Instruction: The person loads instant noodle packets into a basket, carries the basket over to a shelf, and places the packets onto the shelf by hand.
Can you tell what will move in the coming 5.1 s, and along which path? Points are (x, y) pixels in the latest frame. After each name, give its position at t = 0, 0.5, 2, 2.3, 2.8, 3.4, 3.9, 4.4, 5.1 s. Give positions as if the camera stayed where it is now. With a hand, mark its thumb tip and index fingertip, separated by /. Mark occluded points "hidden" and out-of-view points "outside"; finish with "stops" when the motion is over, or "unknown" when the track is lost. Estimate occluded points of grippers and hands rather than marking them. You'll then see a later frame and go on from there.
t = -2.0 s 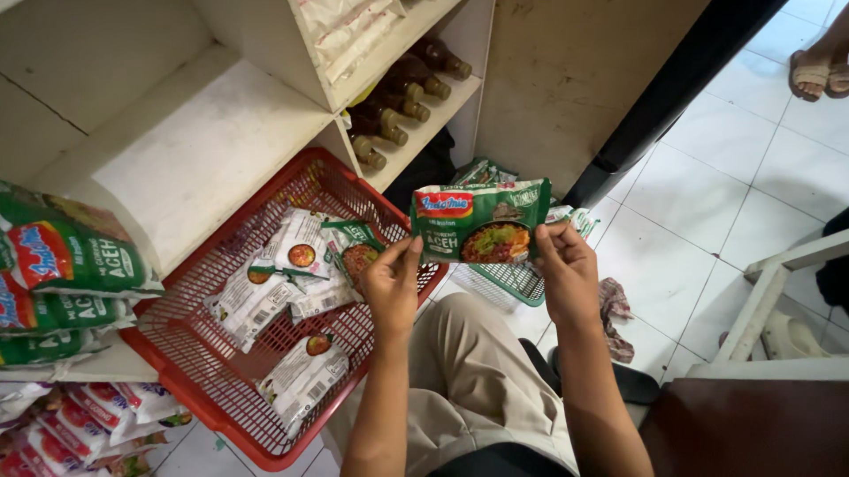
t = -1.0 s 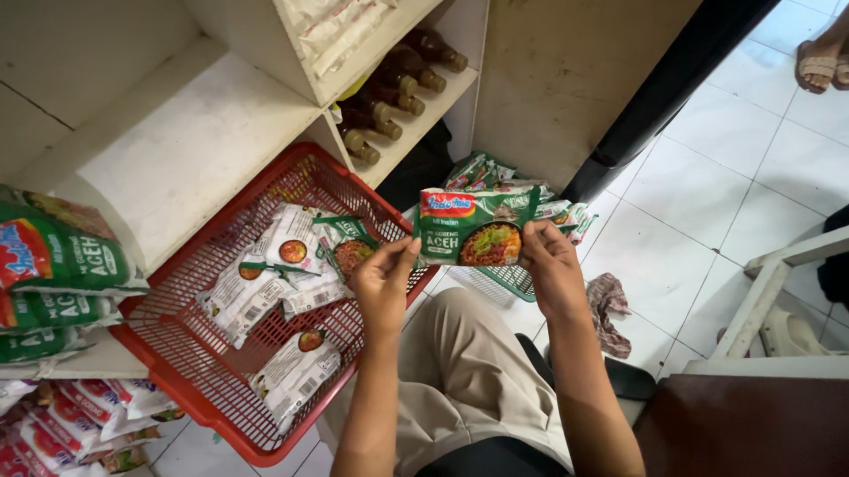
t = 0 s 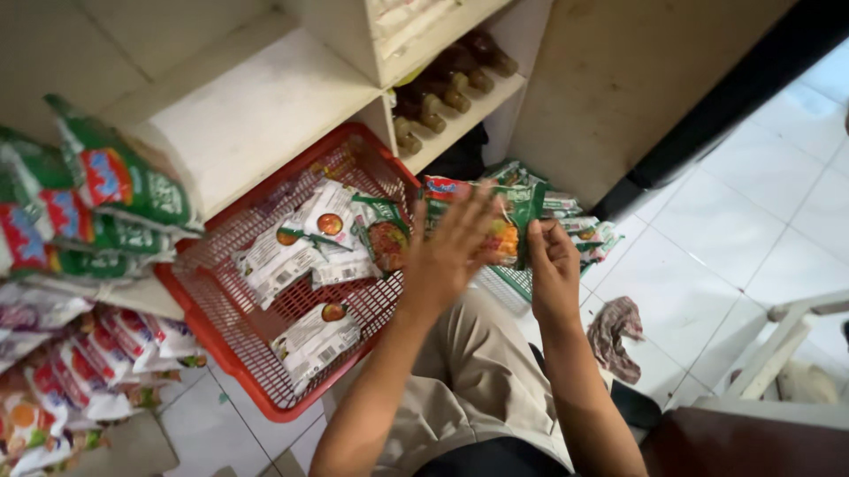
green Indomie noodle packet: (483, 221) (383, 221) (164, 151) stops
green Indomie noodle packet: (326, 217) (326, 217) (326, 217) (326, 217) (329, 223) (327, 215) (321, 261) (323, 280) (326, 295)
left hand: (506, 256)/(513, 209) (337, 246)/(322, 222) (221, 291)/(159, 222) (236, 298)/(197, 263) (313, 276)/(289, 246) (309, 275)/(262, 260) (284, 291)/(268, 276) (279, 306)/(269, 290) (272, 306)/(265, 294)
right hand: (537, 224)/(526, 234) (433, 183)/(425, 198) (175, 214)/(151, 147) (267, 215)/(261, 153) (338, 260)/(313, 222) (366, 206)/(353, 182) (373, 241)/(361, 235) (359, 244)/(349, 226) (345, 255)/(333, 245)

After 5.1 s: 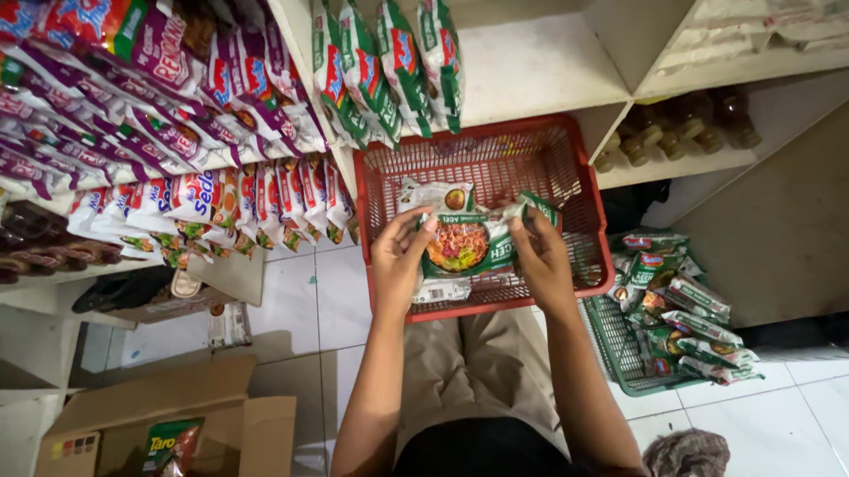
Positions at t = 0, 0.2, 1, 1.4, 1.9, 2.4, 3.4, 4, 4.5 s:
green Indomie noodle packet: (472, 242) (468, 242) (471, 233) (476, 236) (468, 233) (467, 214) (516, 132) (499, 34) (491, 41)
left hand: (431, 223)/(428, 210) (424, 219)/(425, 206) (465, 205)/(472, 189) (438, 205)/(443, 192) (462, 198)/(458, 191) (424, 196)/(429, 188) (485, 166)/(476, 146) (519, 137)/(491, 79) (483, 141)/(455, 88)
right hand: (513, 221)/(504, 207) (511, 216)/(500, 201) (470, 230)/(477, 213) (490, 222)/(494, 199) (477, 220)/(481, 199) (520, 198)/(511, 193) (510, 222)/(558, 142) (495, 131)/(521, 49) (496, 107)/(527, 36)

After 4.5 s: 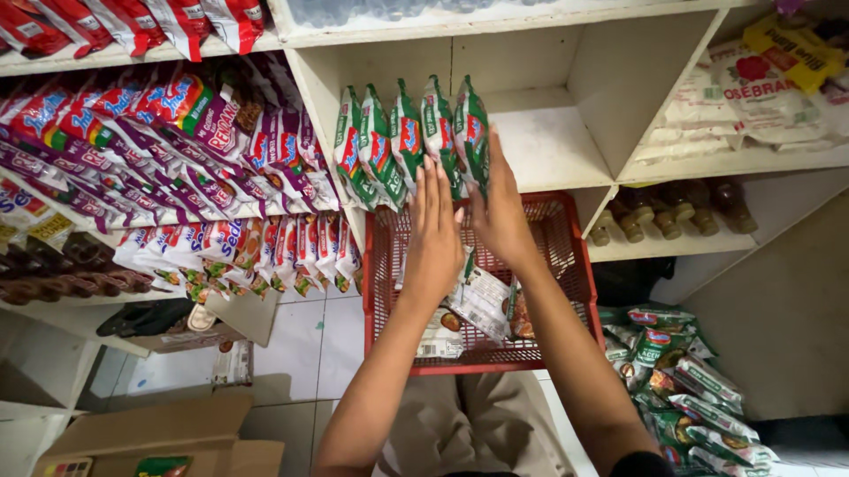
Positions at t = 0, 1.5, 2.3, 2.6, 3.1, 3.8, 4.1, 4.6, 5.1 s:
green Indomie noodle packet: (405, 265) (422, 266) (426, 298) (423, 297) (429, 298) (410, 287) (438, 292) (444, 301) (448, 292)
left hand: (460, 212)/(437, 169) (424, 288)/(410, 255) (407, 285)/(400, 274) (403, 288)/(396, 276) (379, 279)/(382, 272) (372, 263)/(373, 256) (434, 275)/(442, 261) (436, 279)/(432, 277) (448, 280)/(443, 264)
right hand: (474, 186)/(497, 134) (445, 287)/(437, 263) (460, 298)/(464, 263) (465, 291)/(469, 258) (481, 276)/(476, 278) (478, 278)/(479, 254) (445, 300)/(451, 276) (472, 280)/(463, 277) (460, 280)/(462, 269)

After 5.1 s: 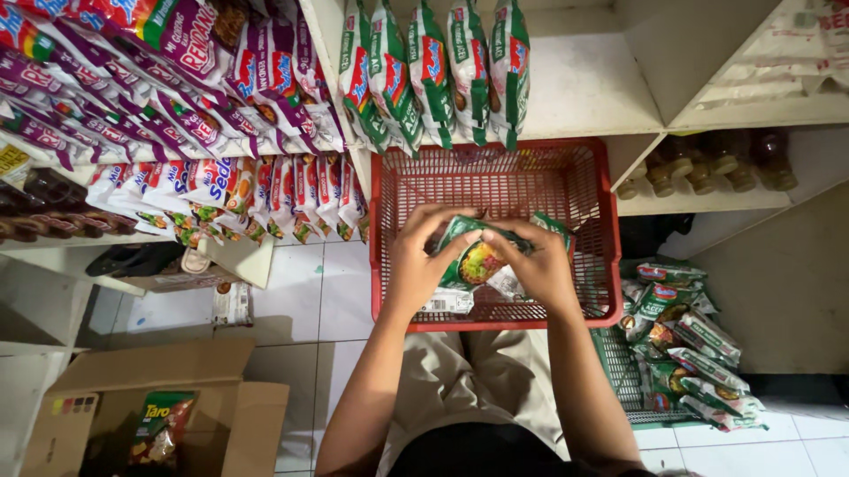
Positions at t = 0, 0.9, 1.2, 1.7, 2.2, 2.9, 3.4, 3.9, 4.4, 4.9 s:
green Indomie noodle packet: (474, 253) (468, 240) (465, 243) (464, 241) (469, 236) (538, 184) (613, 63) (578, 41) (570, 51) (550, 75)
left hand: (471, 236)/(466, 217) (429, 232)/(428, 224) (419, 223)/(420, 206) (416, 222)/(419, 208) (428, 217)/(428, 202) (477, 186)/(471, 160) (583, 151)/(595, 95) (537, 151)/(528, 96) (538, 163)/(536, 104) (466, 244)/(455, 200)
right hand: (484, 236)/(486, 223) (519, 230)/(517, 218) (518, 231)/(520, 218) (522, 223)/(505, 216) (469, 237)/(467, 199) (519, 266)/(572, 195) (587, 133)/(628, 70) (554, 112)/(593, 54) (547, 123)/(587, 58) (523, 231)/(541, 190)

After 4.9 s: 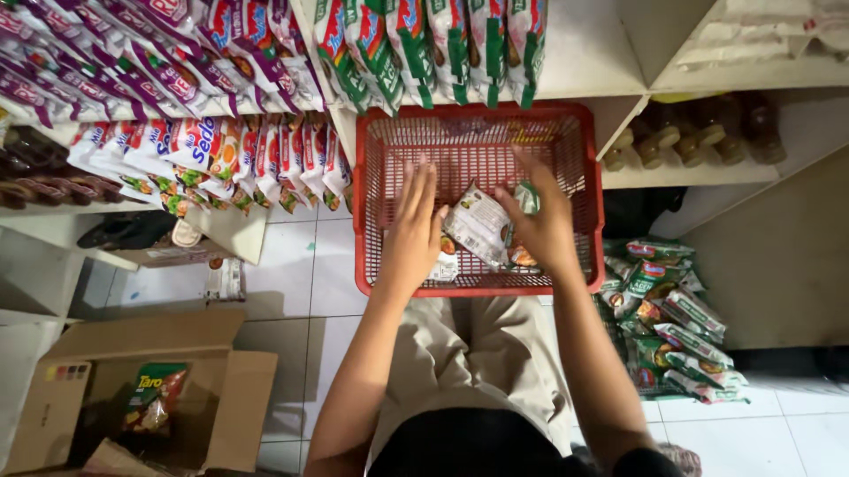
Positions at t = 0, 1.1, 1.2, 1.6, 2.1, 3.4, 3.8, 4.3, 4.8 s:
green Indomie noodle packet: (525, 225) (425, 206) (423, 204) (424, 216) (439, 221) stops
left hand: (443, 208)/(431, 162) (408, 223)/(406, 205) (406, 223)/(405, 203) (393, 224)/(395, 203) (384, 211)/(383, 188) (382, 211)/(388, 197) (370, 202)/(377, 190) (368, 198)/(378, 194) (375, 198)/(385, 191)
right hand: (500, 194)/(517, 152) (495, 194)/(504, 161) (445, 217)/(454, 167) (478, 206)/(490, 166) (470, 216)/(480, 185) (498, 205)/(482, 190) (499, 200)/(479, 187) (505, 192)/(489, 191) (506, 193)/(487, 190)

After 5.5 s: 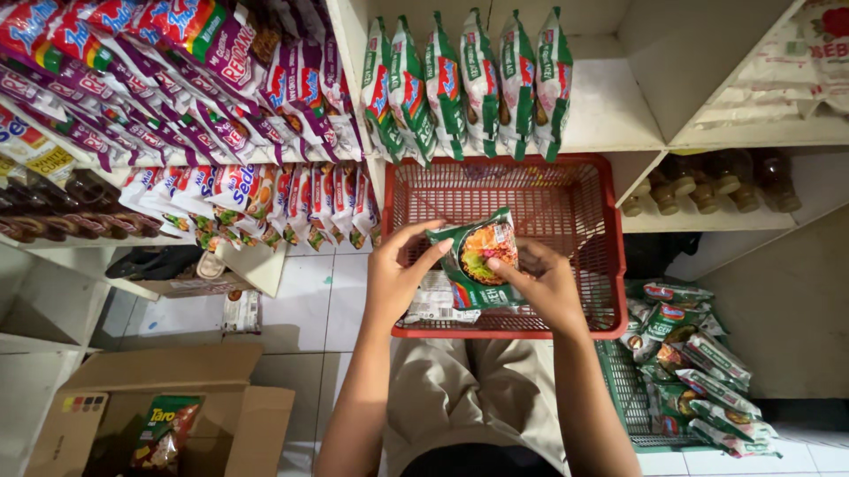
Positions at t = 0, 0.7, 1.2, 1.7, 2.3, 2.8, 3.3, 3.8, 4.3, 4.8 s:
green Indomie noodle packet: (478, 260) (463, 256) (489, 237) (486, 248) (484, 248) (482, 249) (515, 212) (641, 98) (602, 62) (587, 79)
left hand: (447, 243)/(438, 217) (449, 232)/(450, 225) (420, 228)/(413, 207) (425, 230)/(431, 221) (429, 229)/(428, 220) (417, 227)/(423, 230) (483, 225)/(484, 232) (614, 186)/(617, 129) (579, 168)/(572, 114) (513, 223)/(500, 177)
right hand: (493, 265)/(496, 247) (493, 262)/(503, 209) (537, 227)/(527, 227) (542, 228)/(521, 232) (544, 226)/(521, 235) (541, 227)/(528, 245) (506, 278)/(550, 221) (616, 160)/(672, 118) (597, 127)/(623, 77) (574, 209)/(591, 175)

